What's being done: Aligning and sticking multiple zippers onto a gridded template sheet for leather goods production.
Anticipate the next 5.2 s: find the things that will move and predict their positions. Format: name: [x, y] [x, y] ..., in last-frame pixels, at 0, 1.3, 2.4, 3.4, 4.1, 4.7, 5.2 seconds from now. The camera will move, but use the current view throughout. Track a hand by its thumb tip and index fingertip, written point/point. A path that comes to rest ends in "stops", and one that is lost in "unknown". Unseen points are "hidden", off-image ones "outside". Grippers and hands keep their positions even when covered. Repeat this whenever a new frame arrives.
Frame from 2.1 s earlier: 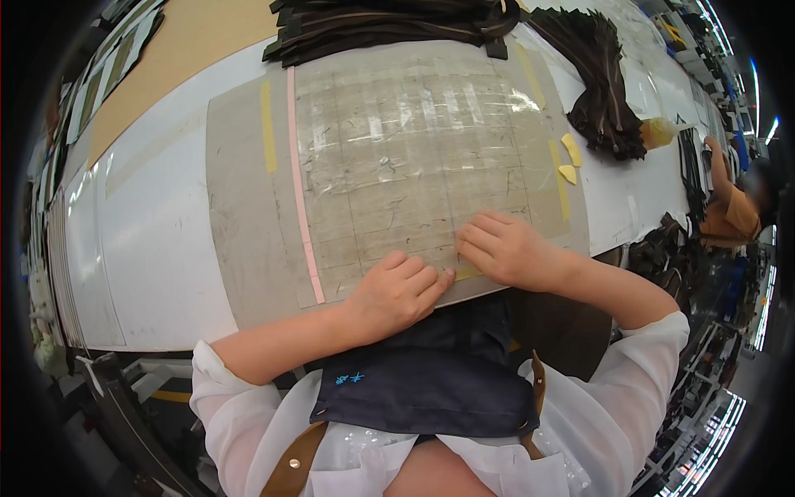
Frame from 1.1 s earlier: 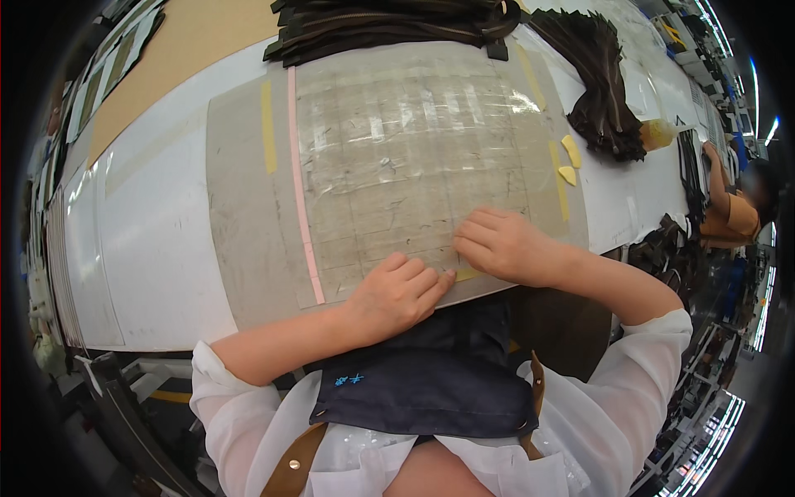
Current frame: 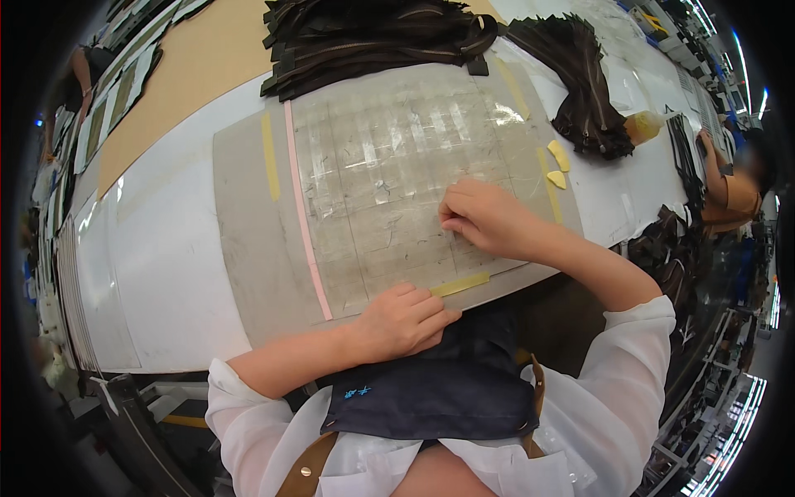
translucent tape backing strip: [437, 189] [436, 145] [422, 143] [418, 131] [420, 116] [421, 60] [414, 96]
left hand: [434, 328]/[459, 306] [422, 286]/[441, 259] [414, 252]/[443, 216] [427, 255]/[447, 218] [430, 253]/[448, 216] stops
right hand: [450, 226]/[452, 219] [462, 78]/[450, 79] [438, 123]/[434, 121] [448, 164]/[443, 156] [442, 126]/[436, 121] [437, 51]/[432, 48] [415, 108]/[417, 88]

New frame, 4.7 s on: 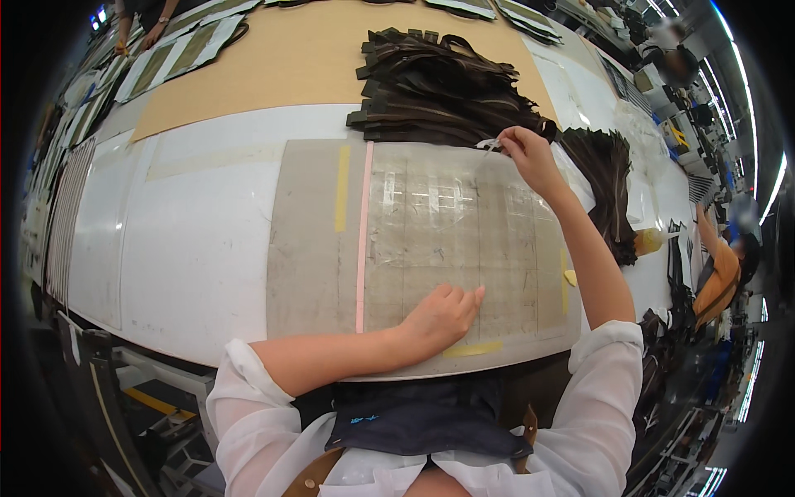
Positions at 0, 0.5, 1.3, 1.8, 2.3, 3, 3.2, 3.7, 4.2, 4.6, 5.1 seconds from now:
translucent tape backing strip: [488, 144] [475, 174] [478, 162] [476, 165] [478, 125] [483, 156] [482, 167] [505, 145] [499, 248] [488, 296] [474, 305]
left hand: [457, 314]/[480, 287] [458, 313]/[482, 286] [460, 314]/[480, 288] [460, 313]/[480, 287] [458, 314]/[481, 287] [457, 315]/[480, 288] [458, 314]/[481, 288] [459, 314]/[483, 288] [466, 294]/[472, 281] [472, 285]/[479, 264] [462, 291]/[488, 268]
right hand: [505, 141]/[501, 136] [472, 185]/[479, 168] [486, 184]/[483, 164] [493, 170]/[490, 168] [488, 156]/[483, 133] [485, 171]/[487, 163] [483, 177]/[484, 169] [501, 152]/[502, 144] [503, 257]/[501, 224] [508, 305]/[517, 269] [481, 317]/[511, 261]

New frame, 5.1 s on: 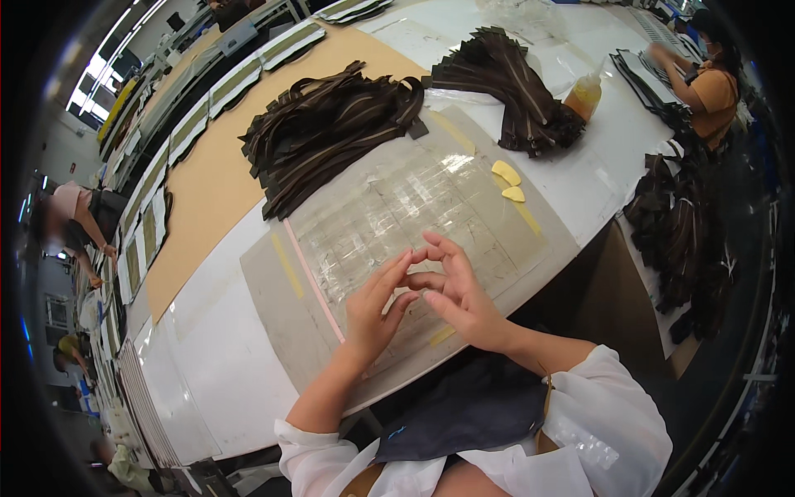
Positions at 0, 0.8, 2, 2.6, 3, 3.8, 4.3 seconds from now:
left hand: [408, 284]/[411, 253] [381, 290]/[383, 253] [317, 278]/[340, 296] [310, 264]/[333, 286] [328, 259]/[346, 281] [345, 282]/[375, 227] [320, 256]/[369, 244]
right hand: [427, 299]/[423, 234] [376, 355]/[381, 242] [365, 335]/[350, 272] [364, 332]/[349, 299] [361, 330]/[347, 301] [452, 221]/[451, 211] [587, 167]/[586, 151]

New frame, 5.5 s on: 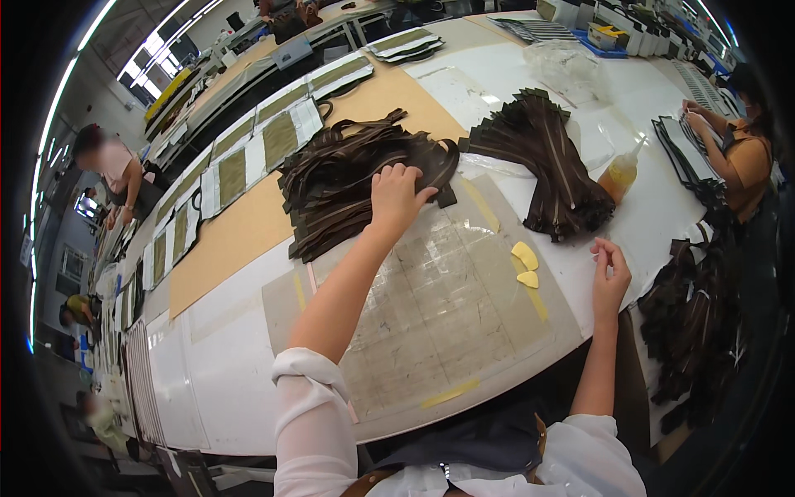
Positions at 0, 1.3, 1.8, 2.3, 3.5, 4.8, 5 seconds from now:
dark brown zipper: hidden [466, 297] [440, 318] [413, 343] [420, 372] stops
left hand: [426, 187]/[416, 177] [458, 355]/[486, 330] [357, 355]/[371, 337] [329, 388]/[328, 363] [345, 394]/[338, 389] [373, 422]/[357, 392] [372, 423]/[356, 394]
right hand: [603, 250]/[598, 240] [507, 236]/[495, 216] [528, 253]/[522, 244] [495, 302]/[480, 269] [517, 331]/[509, 324] stops

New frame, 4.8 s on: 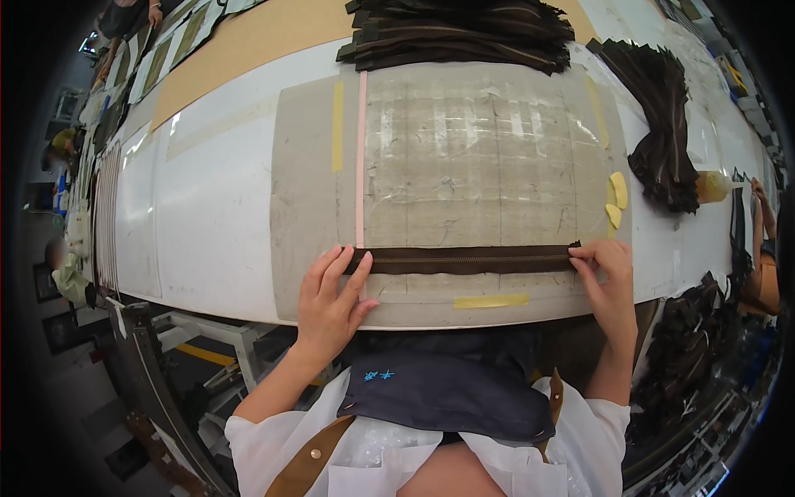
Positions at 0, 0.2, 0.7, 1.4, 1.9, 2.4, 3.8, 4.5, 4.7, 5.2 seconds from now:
left hand: [374, 300]/[370, 258] [370, 302]/[368, 260] [367, 296]/[365, 260] [362, 295]/[362, 261] [370, 300]/[364, 262] [376, 307]/[363, 257] [379, 311]/[361, 257] [360, 289]/[350, 242] [391, 271]/[384, 209] [411, 271]/[413, 198]
right hand: [578, 260]/[580, 256] [573, 259]/[574, 255] [575, 262]/[576, 259] [570, 262]/[575, 256] [569, 265]/[576, 256] [577, 266]/[584, 253] [496, 309]/[539, 232] [528, 290]/[548, 219] [556, 173]/[555, 133] [542, 68]/[548, 58]

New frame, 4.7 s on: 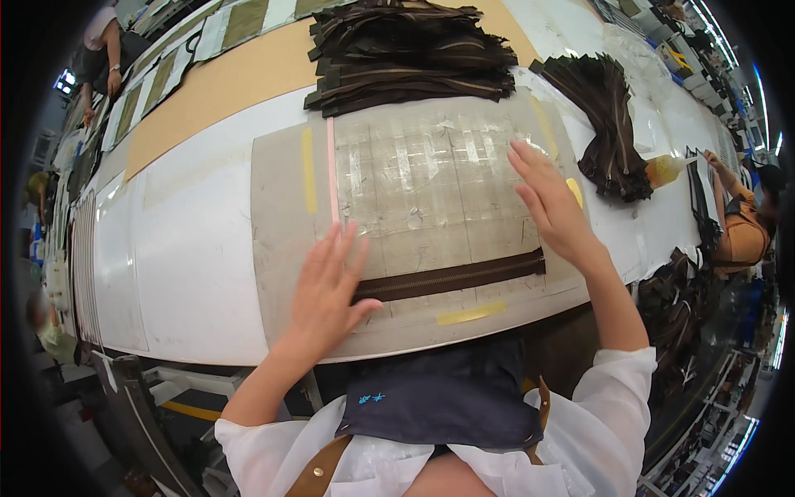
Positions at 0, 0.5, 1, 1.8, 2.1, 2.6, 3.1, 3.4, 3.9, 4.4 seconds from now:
dark brown zipper: hidden [419, 87] [378, 126] [430, 235] [436, 247] stops
left hand: [377, 300]/[365, 243] [398, 296]/[391, 230] [402, 207]/[407, 183] [334, 254]/[326, 239] [332, 260]/[326, 248] [331, 259]/[322, 248] [326, 261]/[320, 251] [329, 261]/[328, 252] [325, 278]/[338, 256] [324, 278]/[336, 257]
right hand: [519, 190]/[514, 154] [496, 94]/[501, 84] [434, 208]/[436, 200] [532, 228]/[533, 213] [542, 232]/[547, 213] [544, 237]/[538, 223] [541, 231]/[541, 225] [540, 231]/[542, 226] stops

